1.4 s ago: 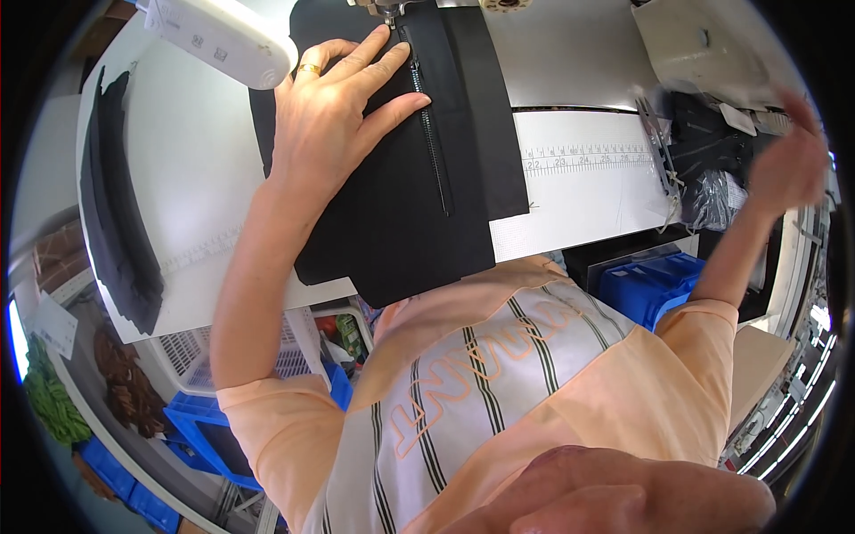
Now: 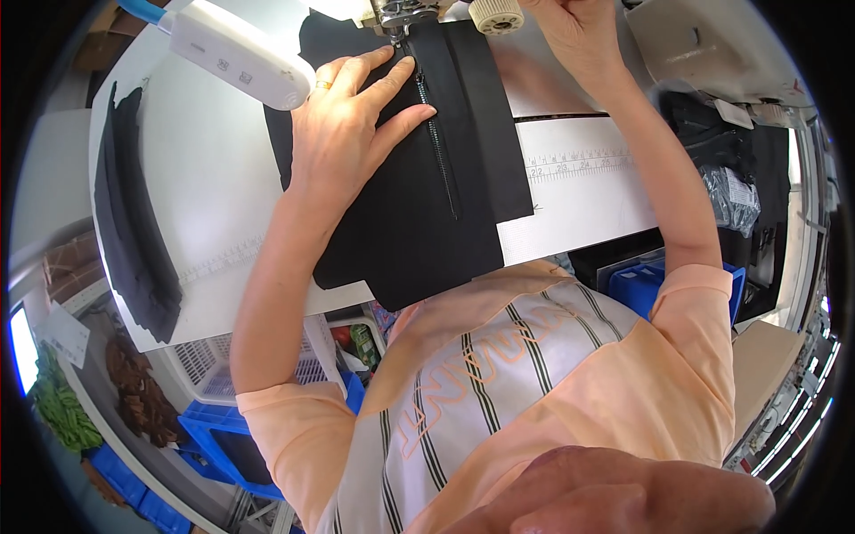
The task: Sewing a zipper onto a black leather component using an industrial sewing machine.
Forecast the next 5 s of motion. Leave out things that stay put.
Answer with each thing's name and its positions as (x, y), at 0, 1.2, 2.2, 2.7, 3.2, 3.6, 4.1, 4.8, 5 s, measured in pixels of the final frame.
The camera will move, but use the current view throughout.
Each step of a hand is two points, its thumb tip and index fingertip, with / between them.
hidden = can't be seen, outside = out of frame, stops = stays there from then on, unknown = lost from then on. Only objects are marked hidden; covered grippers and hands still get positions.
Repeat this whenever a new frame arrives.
left hand: (422, 110)/(405, 64) (412, 106)/(402, 81) (427, 137)/(407, 81) (425, 127)/(400, 77) (419, 123)/(402, 80) (415, 114)/(400, 72) (419, 121)/(414, 83) stops
right hand: outside (441, 82)/(431, 62) (439, 78)/(427, 51) (435, 72)/(426, 46) (437, 73)/(427, 56) (440, 68)/(431, 47) (426, 57)/(427, 32) (465, 61)/(417, 31) (468, 63)/(419, 30)

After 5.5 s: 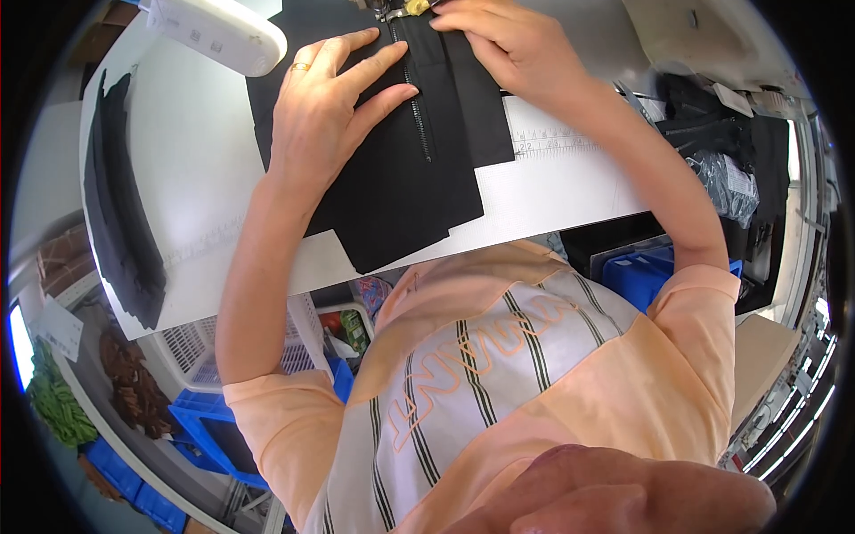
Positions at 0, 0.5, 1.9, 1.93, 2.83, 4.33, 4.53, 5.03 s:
left hand: (406, 95)/(399, 51) (425, 222)/(418, 161) (366, 133)/(365, 124) (373, 146)/(371, 134) (408, 222)/(418, 184) (415, 222)/(426, 175) (417, 237)/(425, 179) (400, 151)/(388, 100)
right hand: (465, 47)/(436, 25) (461, 189)/(466, 172) (458, 188)/(439, 174) (459, 194)/(438, 180) (451, 246)/(444, 212) (455, 247)/(445, 212) (483, 245)/(468, 216) (461, 189)/(430, 162)

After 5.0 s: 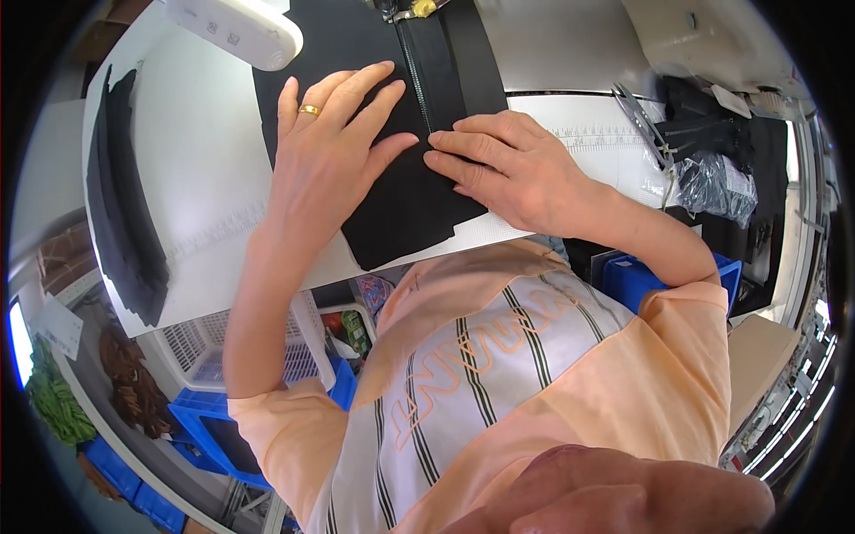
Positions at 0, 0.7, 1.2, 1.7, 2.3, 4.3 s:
black leather panel with zipper: (387, 100) (387, 91) (380, 62) (373, 41) (368, 18) (355, 0)
left hand: (408, 147)/(398, 96) (408, 126)/(400, 76) (396, 92)/(387, 52) (387, 71)/(381, 47) (406, 93)/(398, 57) (397, 65)/(388, 34)
right hand: (467, 186)/(438, 159) (467, 178)/(444, 148) (456, 143)/(430, 109) (444, 97)/(418, 64) (434, 73)/(417, 47) unknown

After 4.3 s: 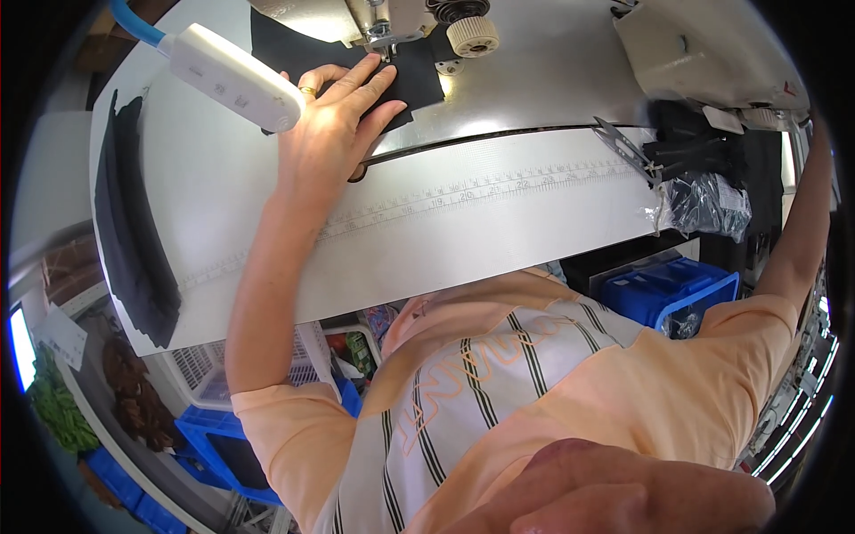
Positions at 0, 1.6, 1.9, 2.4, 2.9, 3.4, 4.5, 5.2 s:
black leather panel with zipper: (354, 40) (481, 42) (472, 35) (474, 63) (474, 84) (475, 77) (466, 58) (472, 44)
left hand: (396, 105)/(386, 74) (376, 99)/(392, 76) (368, 95)/(383, 77) (372, 124)/(384, 99) (400, 108)/(392, 119) (407, 91)/(384, 115) (361, 104)/(382, 78) (382, 103)/(386, 78)

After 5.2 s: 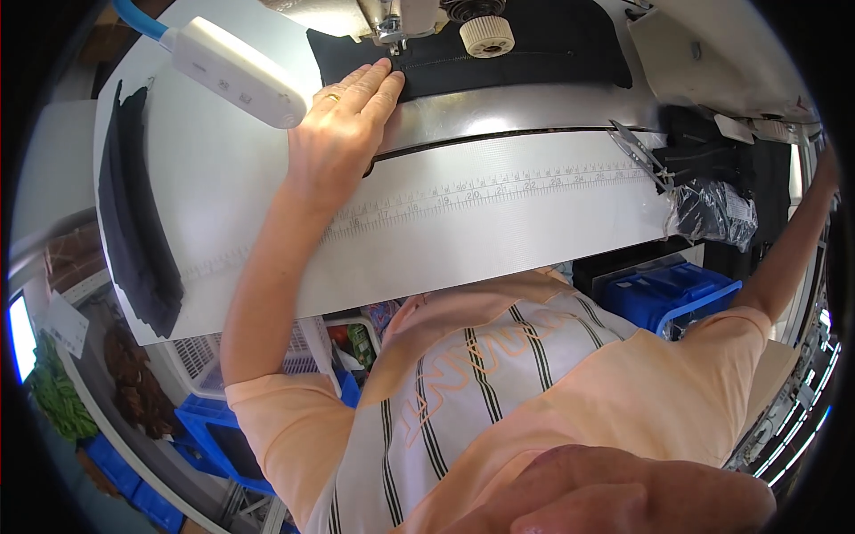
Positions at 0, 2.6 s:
black leather panel with zipper: (484, 43) (401, 73)
left hand: (390, 100)/(395, 75) (393, 85)/(405, 59)

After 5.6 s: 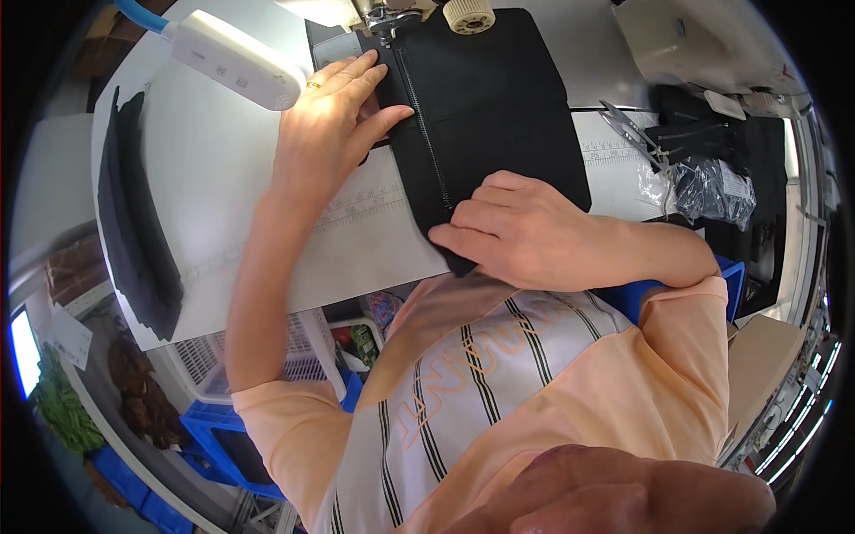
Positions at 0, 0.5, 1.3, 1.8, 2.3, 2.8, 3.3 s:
black leather panel with zipper: (474, 127) (474, 145) (472, 134) (468, 130) (482, 115) (481, 116) (471, 131)
left hand: (400, 109)/(377, 71) (403, 117)/(392, 70) (411, 113)/(394, 68) (376, 215)/(390, 141) (466, 195)/(439, 185) (458, 206)/(430, 198) (431, 250)/(458, 208)
right hand: (472, 261)/(465, 234) (425, 116)/(412, 48) (448, 74)/(423, 39) (512, 212)/(484, 143) (562, 345)/(561, 297) (526, 253)/(521, 206) (480, 123)/(447, 105)

